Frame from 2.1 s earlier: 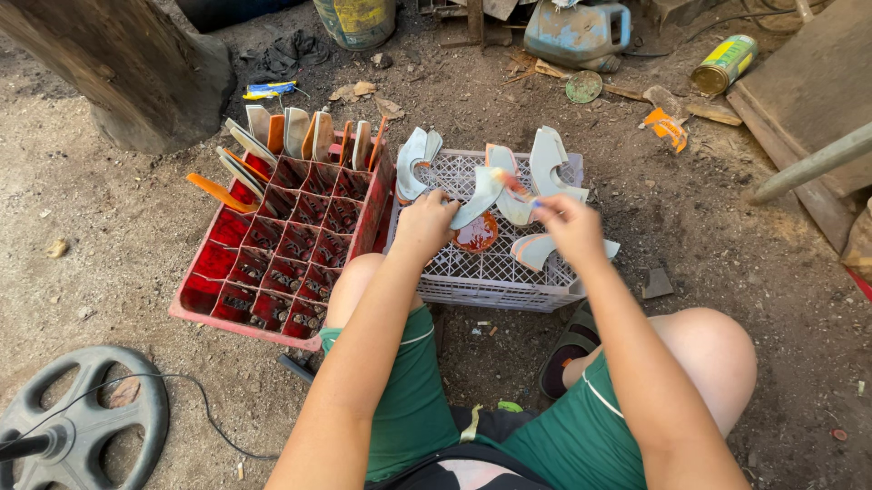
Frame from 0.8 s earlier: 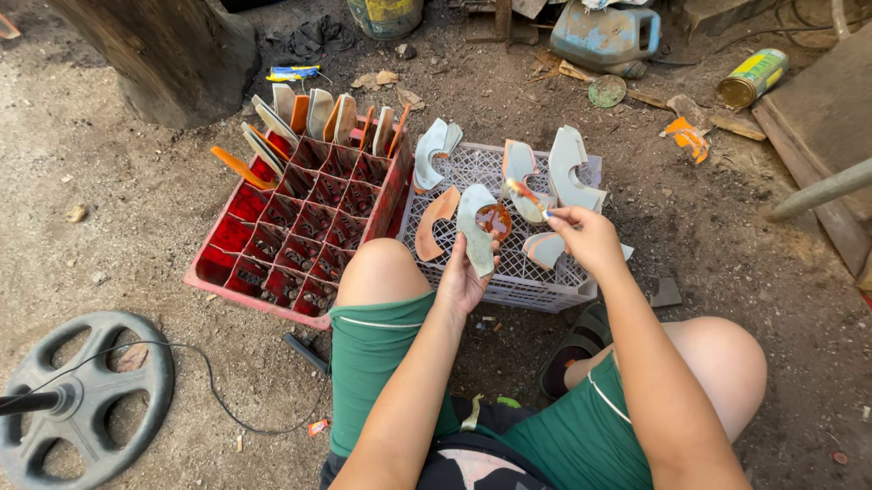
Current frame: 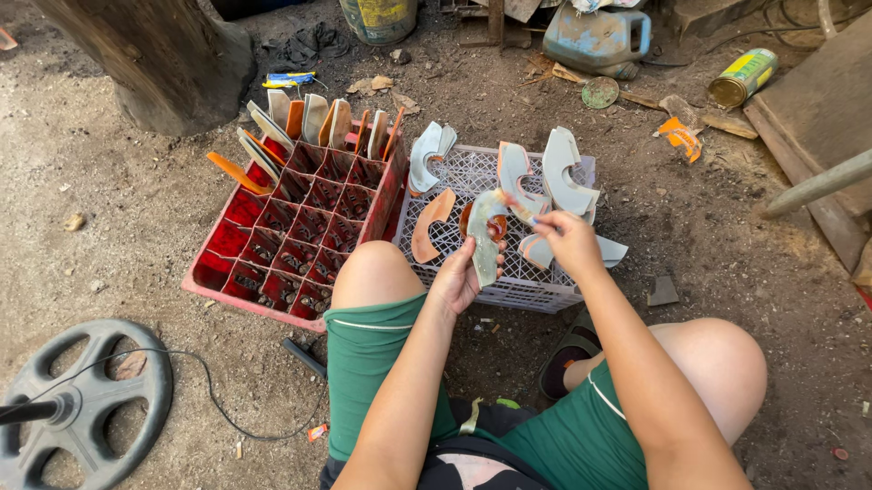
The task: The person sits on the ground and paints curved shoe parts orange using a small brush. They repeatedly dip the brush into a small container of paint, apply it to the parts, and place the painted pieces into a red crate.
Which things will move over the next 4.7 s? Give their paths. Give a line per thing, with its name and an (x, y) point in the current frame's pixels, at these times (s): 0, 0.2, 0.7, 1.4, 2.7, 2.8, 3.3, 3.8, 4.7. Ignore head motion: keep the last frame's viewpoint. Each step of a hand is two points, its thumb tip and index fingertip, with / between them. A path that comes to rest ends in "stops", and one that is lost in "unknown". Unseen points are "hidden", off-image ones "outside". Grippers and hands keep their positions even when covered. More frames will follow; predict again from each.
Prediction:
blue and white toothbrush: (526, 216) (530, 211) (512, 221) (542, 209) (526, 216) (545, 201) (508, 225) (538, 206) (530, 211)
right hand: (530, 233)/(530, 224) (535, 230)/(533, 221) (530, 232)/(529, 223) (552, 229)/(551, 218) (543, 229)/(542, 218) (547, 223)/(547, 212) (533, 230)/(526, 222) (542, 223)/(542, 216) (549, 224)/(549, 214)

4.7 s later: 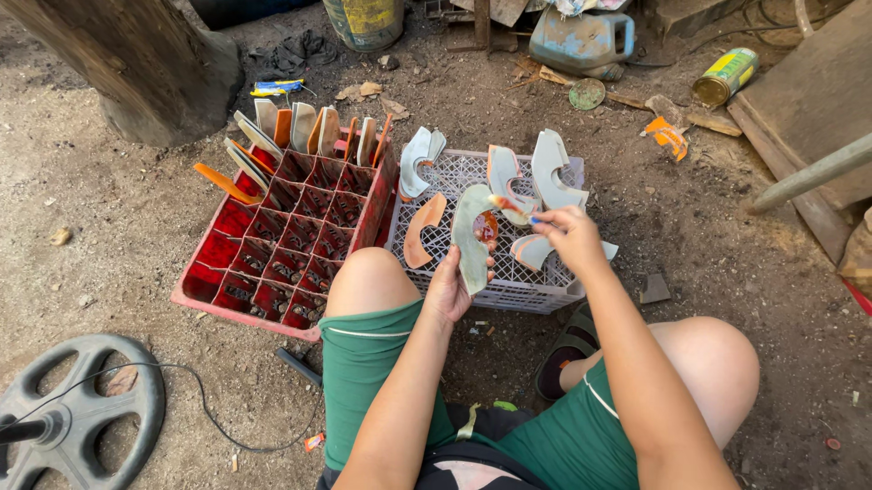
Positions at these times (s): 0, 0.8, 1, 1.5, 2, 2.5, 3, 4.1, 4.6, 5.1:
grey curved shoe part: (465, 229) (476, 232) (470, 237) (458, 228) (451, 229) (395, 218) (313, 190) (266, 143) (281, 151) (279, 150)
blue and white toothbrush: (522, 214) (547, 195) (514, 216) (506, 229) (501, 238) (496, 242) (515, 244) stops
left hand: (454, 244)/(480, 236) (462, 249)/(489, 241) (460, 250)/(487, 243) (441, 258)/(473, 238) (436, 253)/(464, 232) (382, 231)/(393, 212) (299, 199)/(311, 184) (308, 186)/(335, 178) (297, 226)/(311, 216) (302, 232)/(313, 220)
right hand: (542, 226)/(542, 216) (553, 214)/(553, 204) (537, 226)/(534, 215) (523, 242)/(521, 233) (515, 238)/(503, 218) (487, 237)/(496, 203) (343, 188)/(351, 170) (250, 105)/(258, 97) (263, 119)/(273, 115) (256, 116)/(271, 118)

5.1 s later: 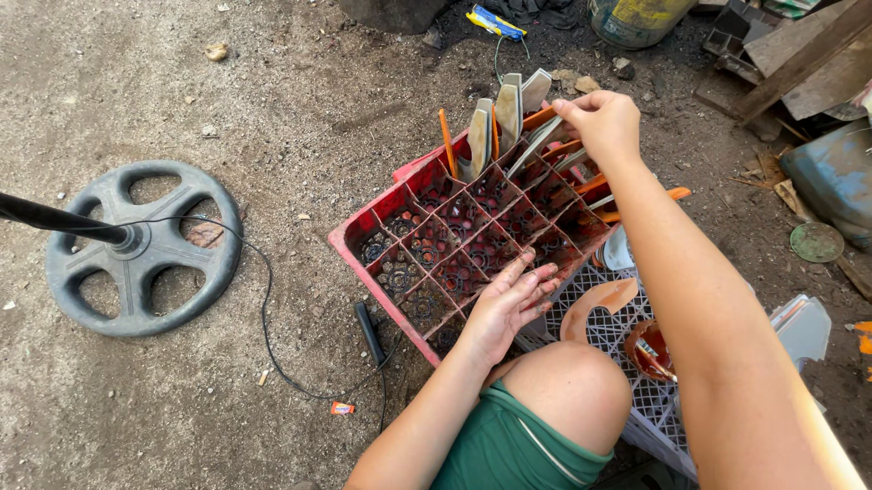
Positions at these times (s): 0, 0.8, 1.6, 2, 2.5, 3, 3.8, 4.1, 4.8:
grey curved shoe part: (534, 147) (520, 151) (550, 172) stops
blue and white toothbrush: (659, 366) (659, 366) (659, 366) (659, 366) (662, 388) (660, 364) (655, 371) (656, 367) (657, 377)
orange curved shoe part: (587, 301) (587, 301) (587, 301) (588, 297) (587, 289) (585, 284) (645, 276) (651, 258) (660, 262)
left hand: (529, 276)/(530, 253) (529, 282)/(527, 256) (524, 288)/(516, 256) (617, 339)/(617, 304) (604, 328)/(585, 292) (588, 326)/(572, 307) (657, 330)/(642, 311) (668, 323)/(649, 309) (675, 337)/(657, 320)
right hand: (553, 106)/(560, 113) (530, 120)/(544, 118) (588, 115)/(599, 101) (702, 356)/(712, 343) (690, 417)/(703, 403) (689, 395)/(696, 386) (677, 401)/(679, 391) (676, 396)/(671, 389) (672, 410)/(702, 407)

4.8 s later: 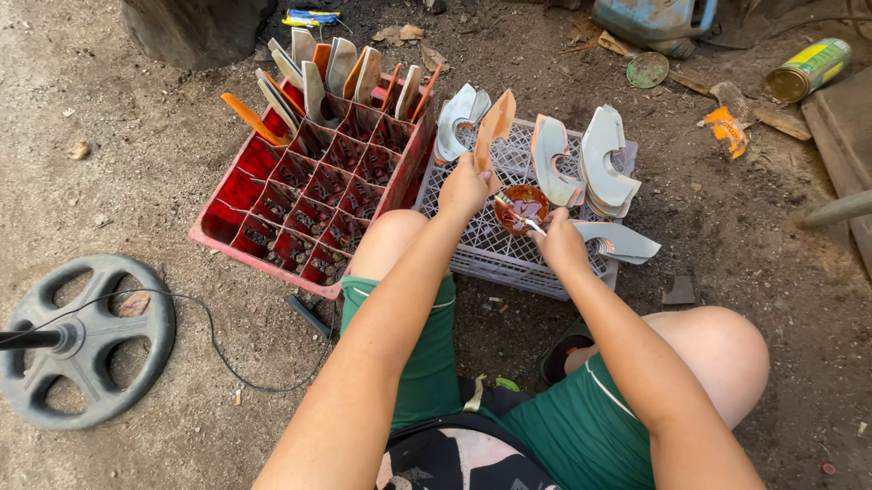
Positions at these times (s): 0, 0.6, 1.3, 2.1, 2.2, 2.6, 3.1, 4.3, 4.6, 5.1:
blue and white toothbrush: (527, 222) (533, 216) (521, 189) (522, 178) (523, 174) (530, 173) (542, 157) (526, 167) (529, 170) (539, 161)
orange curved shoe part: (488, 132) (487, 131) (475, 146) (471, 152) (472, 151) (472, 149) (473, 142) (491, 133) (501, 138) (496, 129)
small round paint container: (522, 210) (522, 210) (499, 204) (498, 200) (497, 200) (499, 197) (492, 186) stops
left hand: (489, 173)/(473, 168) (484, 163)/(472, 157) (477, 169)/(468, 166) (476, 175)/(474, 177) (476, 175)/(466, 173) (479, 170)/(467, 170) (479, 171)/(464, 163) (472, 155)/(463, 155) (483, 152)/(472, 158) (473, 146)/(467, 153)
right hand: (531, 234)/(552, 220) (528, 227)/(551, 220) (523, 203)/(536, 198) (524, 189)/(531, 177) (524, 187)/(531, 177) (530, 186)/(537, 181) (542, 168)/(549, 160) (527, 177)/(532, 168) (523, 178)/(528, 174) (530, 181)/(534, 177)

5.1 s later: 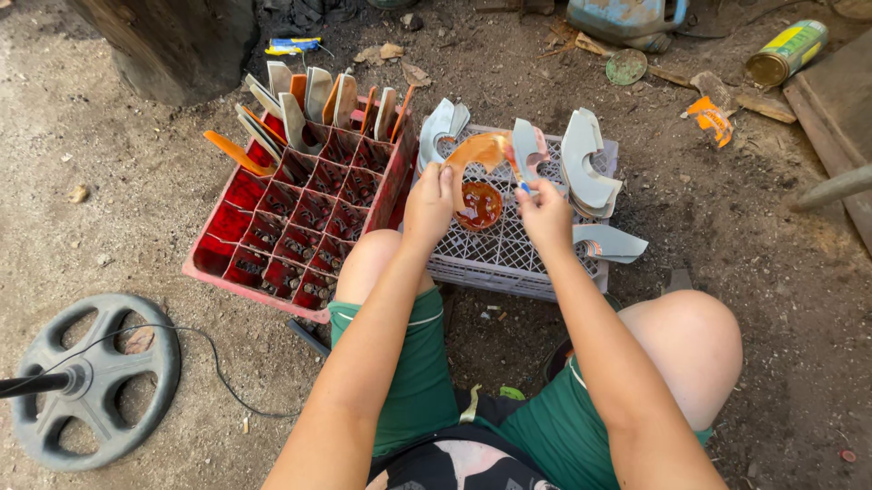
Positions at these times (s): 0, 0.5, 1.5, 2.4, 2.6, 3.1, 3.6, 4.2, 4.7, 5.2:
blue and white toothbrush: (519, 177) (535, 168) (530, 162) (521, 176) (508, 182) (509, 171) (498, 206) (513, 186) (502, 206) (519, 191)
orange curved shoe part: (470, 151) (477, 151) (462, 144) (472, 151) (464, 152) (458, 152) (446, 152) (456, 159) (480, 173) (487, 183)
left hand: (448, 170)/(444, 177) (449, 168)/(446, 175) (443, 164)/(436, 175) (440, 165)/(443, 171) (437, 166)/(441, 172) (451, 184)/(442, 181) (437, 188)/(426, 162) (439, 209)/(434, 182) (442, 216)/(453, 192) (445, 220)/(461, 193)
right hand: (510, 198)/(515, 194) (522, 190)/(523, 187) (532, 187)/(531, 180) (513, 196)/(520, 192) (517, 194)/(526, 187) (520, 191)/(511, 193) (503, 222)/(512, 211) (522, 205)/(528, 197) (511, 213)/(518, 204) (518, 203)/(522, 195)

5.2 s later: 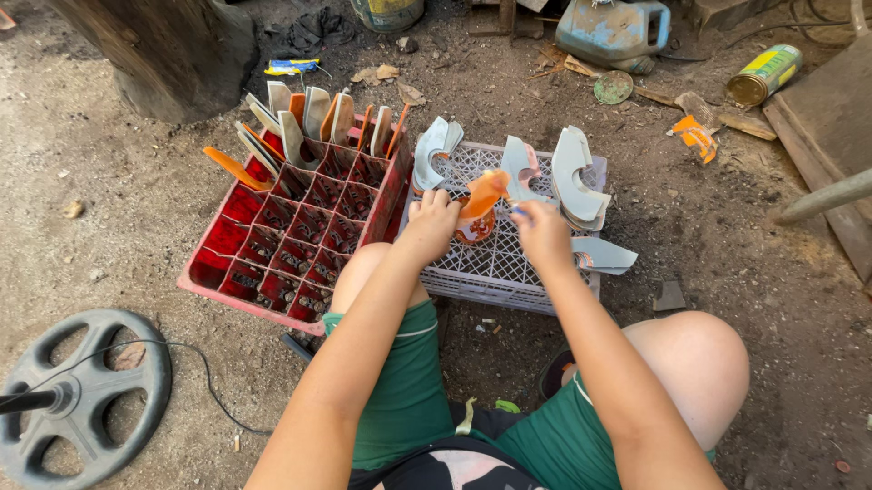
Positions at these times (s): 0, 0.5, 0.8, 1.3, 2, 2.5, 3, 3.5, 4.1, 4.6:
blue and white toothbrush: (512, 204) (526, 194) (525, 200) (536, 184) (517, 193) (491, 224) (524, 198) (535, 188) (534, 185) (552, 179)
orange curved shoe part: (481, 196) (484, 193) (477, 191) (476, 186) (478, 180) (472, 170) (490, 191) (479, 183) (493, 189) (492, 181)
left hand: (440, 233)/(455, 207) (440, 234)/(457, 205) (439, 228)/(452, 202) (450, 228)/(456, 196) (451, 224)/(447, 174) (451, 215)/(438, 170) (456, 227)/(458, 175) (452, 221)/(445, 174) (453, 226)/(458, 171) (467, 213)/(462, 178)
right hand: (512, 216)/(515, 208) (516, 212)/(521, 205) (513, 217)/(520, 208) (543, 201)/(550, 194) (521, 208)/(525, 197) (509, 228)/(512, 216) (519, 215)/(523, 206) (540, 203)/(544, 195) (538, 200)/(543, 190) (551, 195)/(557, 185)

